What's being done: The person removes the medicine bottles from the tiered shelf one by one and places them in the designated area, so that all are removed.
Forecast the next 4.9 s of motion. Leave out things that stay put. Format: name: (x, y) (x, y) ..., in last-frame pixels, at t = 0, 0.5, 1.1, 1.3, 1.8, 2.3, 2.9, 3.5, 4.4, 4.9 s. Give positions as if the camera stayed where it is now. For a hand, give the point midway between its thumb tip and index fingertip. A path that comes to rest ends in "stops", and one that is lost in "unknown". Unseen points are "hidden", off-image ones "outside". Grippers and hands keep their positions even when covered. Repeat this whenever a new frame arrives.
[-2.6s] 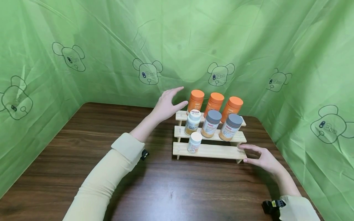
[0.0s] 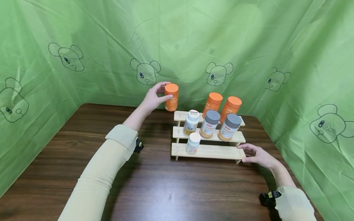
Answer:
slim orange medicine bottle: (171, 98) (163, 102) (155, 109) (155, 111) stops
left hand: (171, 89) (162, 94) (153, 101) (152, 104) (151, 107) (150, 106) (151, 100) (167, 92) (201, 86) (216, 89)

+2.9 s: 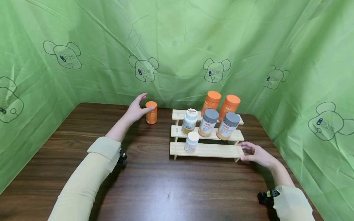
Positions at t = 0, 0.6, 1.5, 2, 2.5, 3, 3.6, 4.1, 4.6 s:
orange medicine bottle: (211, 103) (211, 103) (211, 103) (211, 103) (211, 103) (212, 104) (207, 97) (200, 89) (194, 90)
left hand: (149, 99) (165, 90) (200, 84) (214, 87) (218, 93) (218, 96) (213, 85) (205, 78) (199, 78)

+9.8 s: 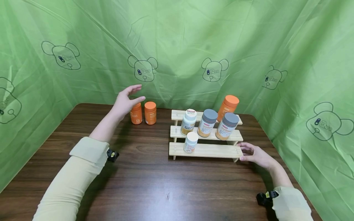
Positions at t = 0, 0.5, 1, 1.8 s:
left hand: (141, 90) (156, 84) (174, 82) (207, 83)

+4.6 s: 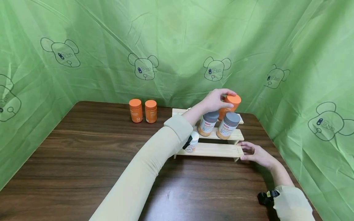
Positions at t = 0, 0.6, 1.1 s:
orange medicine bottle: (230, 106) (227, 98) (221, 89)
left hand: (235, 100) (234, 88) (227, 79)

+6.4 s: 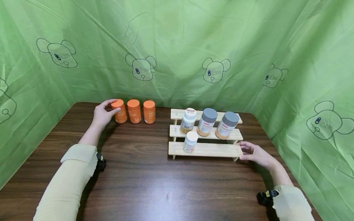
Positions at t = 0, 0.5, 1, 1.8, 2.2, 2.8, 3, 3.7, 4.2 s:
left hand: (116, 103) (115, 102) (119, 101) (142, 100) (157, 102) (180, 109) (186, 111) (193, 116) (191, 115)

